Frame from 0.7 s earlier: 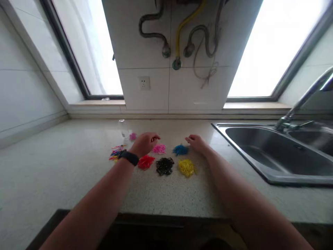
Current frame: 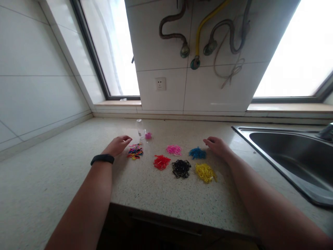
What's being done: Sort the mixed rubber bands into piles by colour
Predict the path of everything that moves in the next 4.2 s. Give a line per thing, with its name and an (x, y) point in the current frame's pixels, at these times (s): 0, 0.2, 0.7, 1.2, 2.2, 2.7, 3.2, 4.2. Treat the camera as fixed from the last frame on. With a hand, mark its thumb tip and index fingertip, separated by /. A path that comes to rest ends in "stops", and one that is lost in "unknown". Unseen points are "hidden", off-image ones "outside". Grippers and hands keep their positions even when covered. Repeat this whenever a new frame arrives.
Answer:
pink rubber band: hidden hidden hidden (144, 133) (166, 133) (167, 134) (172, 138) (171, 150)
left hand: (132, 140)/(132, 141) (128, 139)/(129, 144) (131, 147)/(130, 147) (143, 135)/(143, 135) (164, 133)/(164, 135) (166, 134)/(165, 135) (171, 139)/(171, 138) (170, 152)/(170, 152)

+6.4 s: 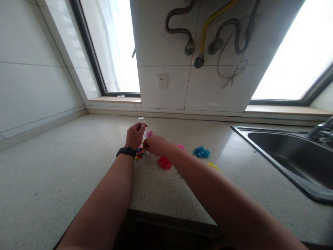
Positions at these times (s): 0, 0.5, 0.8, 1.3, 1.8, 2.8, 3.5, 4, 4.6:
blue rubber band: hidden (151, 140) (181, 133) (196, 132) (196, 132) (192, 136) stops
left hand: (145, 125)/(147, 127) (144, 124)/(146, 127) (146, 125)/(148, 128) (148, 127)/(150, 129) (149, 127)/(151, 130) (150, 128)/(152, 131) stops
right hand: (146, 148)/(146, 149) (153, 141)/(152, 142) (183, 134)/(180, 134) (198, 133)/(195, 133) (198, 134)/(195, 133) (193, 137)/(191, 139) (195, 137)/(192, 137) (197, 136)/(194, 137) (193, 139)/(192, 138)

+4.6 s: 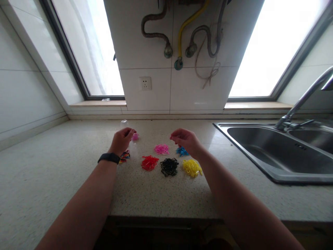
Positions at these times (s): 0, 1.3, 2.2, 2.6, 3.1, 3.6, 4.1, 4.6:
blue rubber band: hidden hidden hidden hidden (132, 143) (157, 144) (167, 146) (168, 148)
left hand: (134, 131)/(136, 134) (134, 131)/(136, 134) (125, 151)/(124, 152) (124, 149)/(124, 150) (131, 144)/(131, 145) (156, 147)/(156, 145) (166, 150)/(165, 149) (166, 153)/(166, 150)
right hand: (172, 138)/(172, 137) (179, 147)/(170, 145) (184, 139)/(180, 139) stops

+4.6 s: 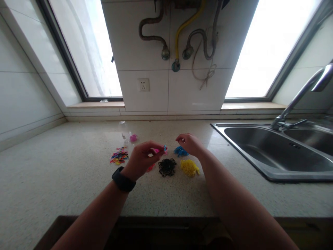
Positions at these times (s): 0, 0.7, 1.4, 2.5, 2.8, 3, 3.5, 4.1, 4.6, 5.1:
blue rubber band: (165, 148) (157, 139) (162, 139) hidden hidden hidden hidden hidden hidden hidden
left hand: (164, 153)/(164, 150) (156, 144)/(154, 142) (161, 144)/(160, 142) (172, 143)/(171, 144) (142, 142)/(142, 142) (121, 139)/(122, 140) (122, 137)/(124, 139) (119, 133)/(124, 140) stops
right hand: (180, 141)/(176, 141) (180, 141)/(176, 141) (184, 137)/(180, 138) (186, 136)/(182, 136) (185, 136)/(181, 136) (184, 136)/(180, 137) (178, 139)/(173, 139) (137, 160)/(127, 154) (135, 159)/(125, 157) (136, 158)/(127, 157)

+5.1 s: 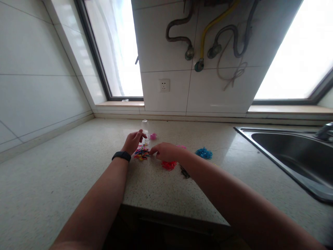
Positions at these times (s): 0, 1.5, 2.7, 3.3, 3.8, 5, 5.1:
black rubber band: (149, 153) (199, 148) (193, 149) (193, 147) (195, 149) (196, 144) (196, 144)
yellow rubber band: hidden (197, 147) (190, 147) (187, 147) stops
left hand: (142, 130)/(146, 139) (148, 134)/(150, 142) (191, 154)/(189, 153) (187, 149)/(184, 149) (185, 148)/(183, 149) stops
right hand: (158, 156)/(149, 155) (203, 150)/(201, 147) (195, 151)/(194, 148) (196, 150)/(195, 148) stops

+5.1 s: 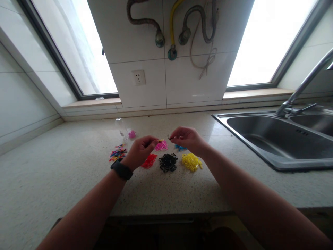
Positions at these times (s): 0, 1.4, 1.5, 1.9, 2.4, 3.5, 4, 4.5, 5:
black rubber band: (170, 137) (168, 138) (168, 138) (169, 138) (168, 145) hidden hidden hidden hidden
yellow rubber band: (160, 141) (158, 142) (159, 142) (158, 143) (157, 143) (159, 145) (161, 146) (166, 149) (165, 148)
left hand: (158, 142)/(160, 143) (157, 143)/(159, 145) (157, 144)/(158, 145) (157, 145)/(158, 145) (156, 145)/(158, 145) (157, 147)/(158, 148) (159, 150)/(160, 149) (163, 153)/(164, 151) (163, 151)/(164, 151)
right hand: (170, 141)/(171, 139) (171, 140)/(170, 138) (171, 140)/(171, 138) (172, 139)/(172, 138) (171, 147)/(170, 145) (182, 133)/(182, 135) (189, 132)/(188, 133) stops

